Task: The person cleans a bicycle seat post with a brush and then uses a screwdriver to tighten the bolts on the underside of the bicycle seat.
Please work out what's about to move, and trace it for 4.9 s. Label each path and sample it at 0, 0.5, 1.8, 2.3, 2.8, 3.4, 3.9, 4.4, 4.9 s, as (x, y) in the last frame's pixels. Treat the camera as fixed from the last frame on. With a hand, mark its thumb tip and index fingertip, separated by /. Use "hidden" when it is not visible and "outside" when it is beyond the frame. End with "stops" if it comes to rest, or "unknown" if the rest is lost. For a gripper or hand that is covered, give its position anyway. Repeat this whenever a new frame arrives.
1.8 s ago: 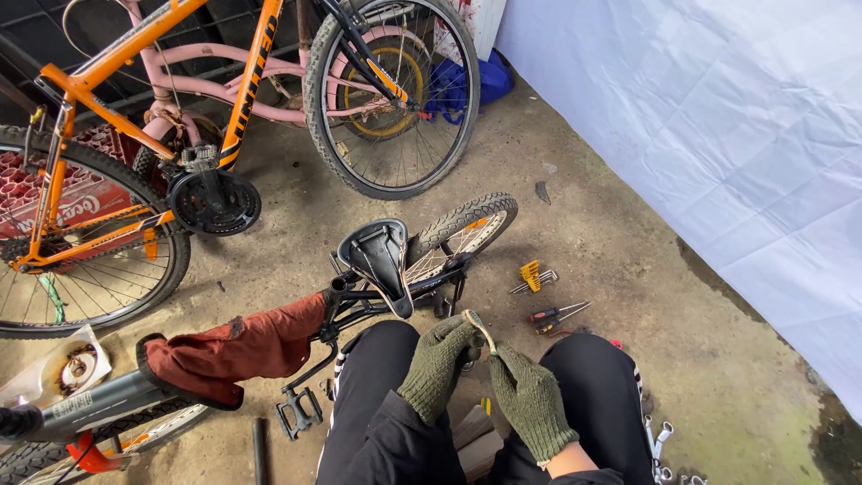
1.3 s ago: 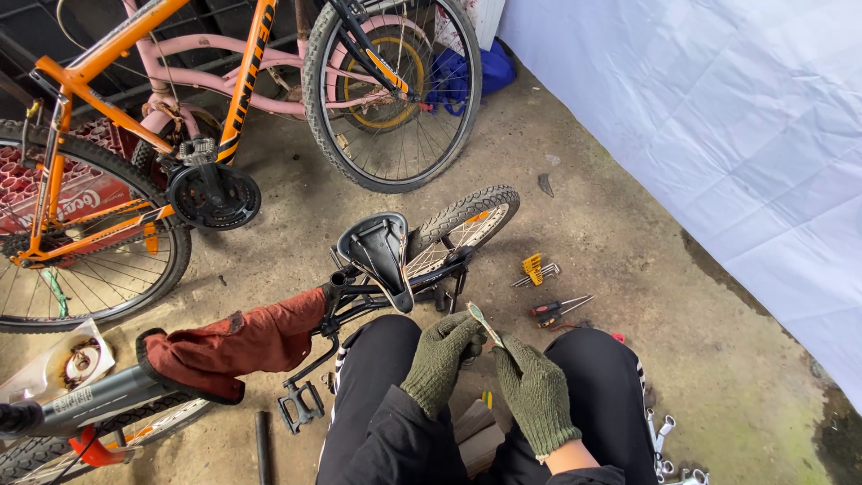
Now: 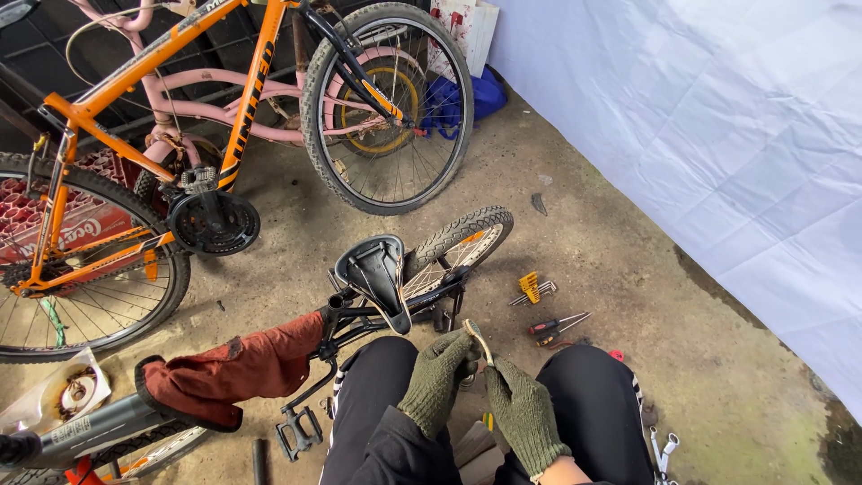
left hand: (469, 332)/(480, 344) (467, 329)/(468, 344) (460, 330)/(466, 334) (469, 332)/(472, 328) (466, 330)/(470, 329) (458, 325)/(453, 335) (466, 331)/(468, 320) (470, 328)/(474, 339) (473, 333)/(473, 331)
right hand: (492, 374)/(487, 363) (491, 376)/(490, 360) (488, 373)/(485, 371) (489, 373)/(480, 360) (489, 375)/(482, 356) (488, 382)/(482, 368) (493, 378)/(484, 358) (494, 381)/(494, 364) (470, 385)/(481, 363)

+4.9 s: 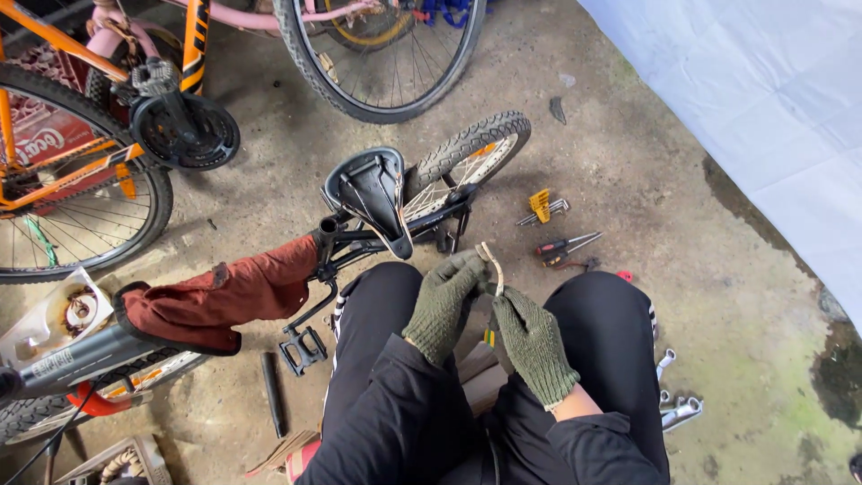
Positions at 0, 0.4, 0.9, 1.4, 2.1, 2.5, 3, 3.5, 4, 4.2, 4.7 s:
white and green toothbrush: (498, 271) (492, 275) (490, 273) (492, 266) (540, 259) (534, 260) (531, 252) (517, 256) (497, 265) stops
small dark metal seat post part: (486, 272) (479, 270) (478, 272) (481, 270) hidden hidden hidden hidden (462, 260) stops
left hand: (483, 263)/(484, 261) (474, 258)/(475, 253) (467, 262)/(467, 252) (479, 250)/(484, 274) (491, 272)/(492, 264) (494, 281)/(504, 270) (516, 283)/(518, 268) (495, 269)/(496, 262) (476, 258)/(458, 232) (485, 259)/(459, 228) (479, 254)/(457, 229)
right hand: (478, 316)/(490, 293) (470, 309)/(482, 301) (477, 302)/(483, 296) (492, 300)/(488, 287) (516, 286)/(527, 277) (523, 280)/(530, 282) (516, 282)/(518, 289) (531, 282)/(509, 278) (502, 301)/(511, 275) (497, 306)/(509, 284) (495, 307)/(506, 300)

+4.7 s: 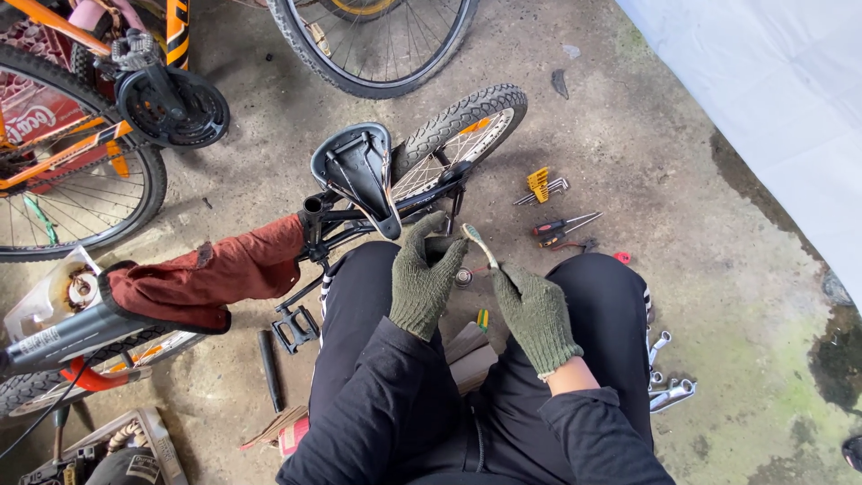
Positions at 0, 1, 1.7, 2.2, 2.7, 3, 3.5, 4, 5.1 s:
left hand: (465, 239)/(443, 213) (463, 241)/(439, 218) (463, 241)/(442, 225) (473, 242)/(450, 230) (450, 229)/(433, 228) (465, 233)/(444, 234) (467, 234)/(445, 234) (475, 241)/(451, 240) (476, 239)/(454, 241)
right hand: (485, 292)/(496, 285) (488, 278)/(508, 263) (486, 284)/(502, 268) (483, 282)/(496, 267) (480, 285)/(490, 270) (477, 280)/(485, 265) (475, 283)/(482, 268) (485, 269)/(486, 258) (487, 276)/(481, 267)

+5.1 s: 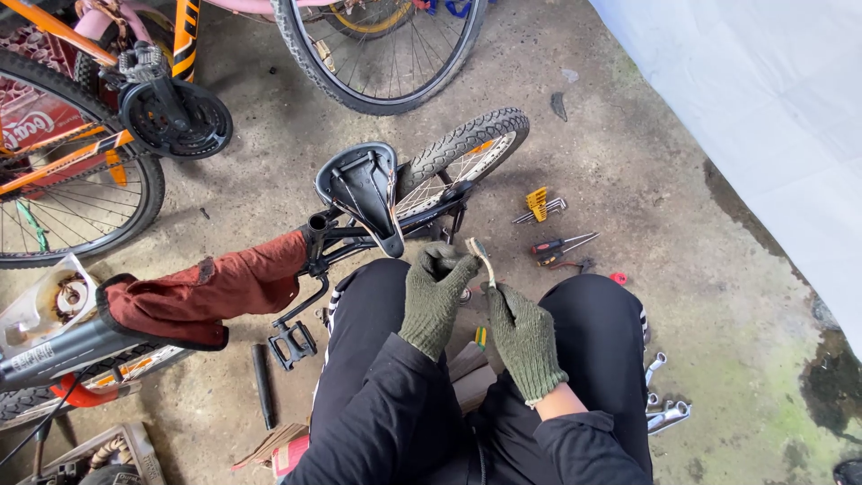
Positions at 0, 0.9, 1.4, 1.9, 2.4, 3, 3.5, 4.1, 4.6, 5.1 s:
left hand: (481, 258)/(459, 260) (471, 260)/(452, 260) (469, 255)/(446, 258) (475, 260)/(452, 272) (468, 255)/(441, 266) (462, 255)/(439, 264) (470, 264)/(455, 247) (478, 267)/(464, 248) stops
right hand: (491, 295)/(486, 286) (491, 301)/(482, 291) (491, 309)/(486, 300) (494, 299)/(478, 292) (490, 306)/(477, 297) (488, 305)/(477, 295) (492, 304)/(480, 294) (499, 322)/(495, 304) (489, 321)/(482, 334) (495, 312)/(483, 315)

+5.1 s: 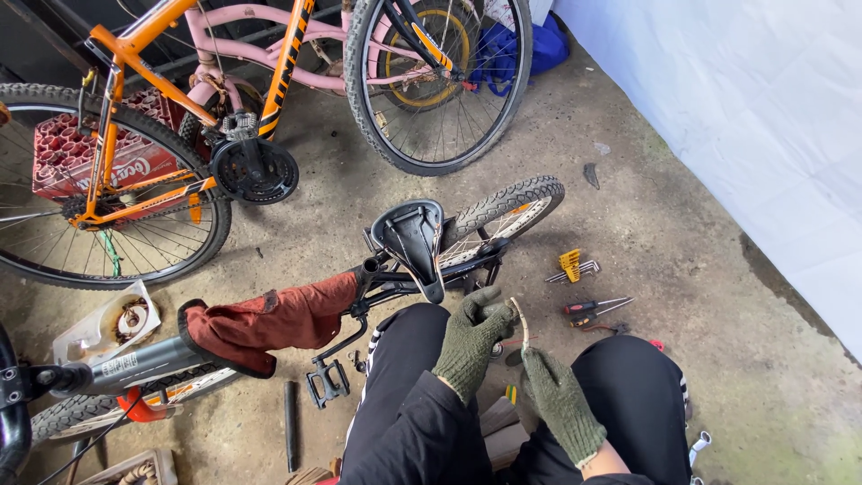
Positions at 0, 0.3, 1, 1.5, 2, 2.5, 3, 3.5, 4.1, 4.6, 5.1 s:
small dark metal seat post part: (494, 313) (493, 312) (491, 312) (491, 311) hidden hidden hidden hidden hidden hidden (517, 322)
left hand: (513, 305)/(501, 290) (509, 305)/(492, 299) (505, 305)/(494, 296) (508, 302)/(494, 292) (508, 300)/(502, 291) (507, 302)/(505, 294) (507, 306)/(512, 295) (511, 307)/(512, 304) (517, 309)/(518, 312) (516, 306)/(518, 304) (514, 306)/(523, 301)
right hand: (525, 360)/(514, 362) (526, 371)/(520, 352) (522, 356)/(507, 360) (525, 363)/(513, 356) (526, 355)/(525, 354) (528, 360)/(525, 356) (530, 363)/(516, 352) (538, 378)/(526, 348) (530, 355)/(510, 365) (531, 352)/(519, 354) (530, 352)/(515, 364)

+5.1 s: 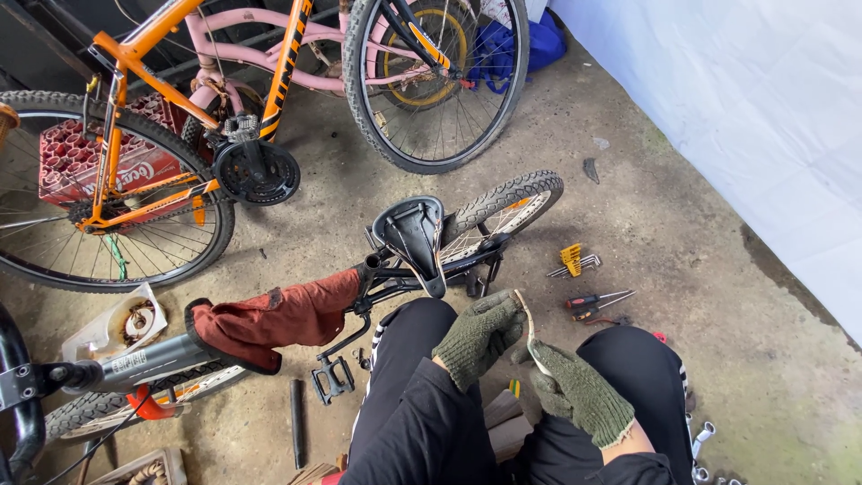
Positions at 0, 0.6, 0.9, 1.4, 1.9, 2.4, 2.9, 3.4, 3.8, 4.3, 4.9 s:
left hand: (516, 300)/(525, 296) (515, 299)/(513, 308) (515, 303)/(524, 297) (512, 296)/(512, 307) (517, 298)/(518, 315) (512, 294)/(512, 309) (517, 305)/(517, 302) (510, 298)/(510, 306) (503, 292)/(511, 292) (514, 297)/(516, 308) (510, 295)/(511, 306)
right hand: (532, 346)/(517, 358) (546, 367)/(523, 341) (542, 371)/(529, 345) (544, 363)/(525, 339) (540, 374)/(530, 356) (542, 359)/(526, 336) (541, 377)/(528, 357) (546, 364)/(526, 338) (530, 340)/(536, 344) (552, 359)/(526, 335) (544, 358)/(527, 333)

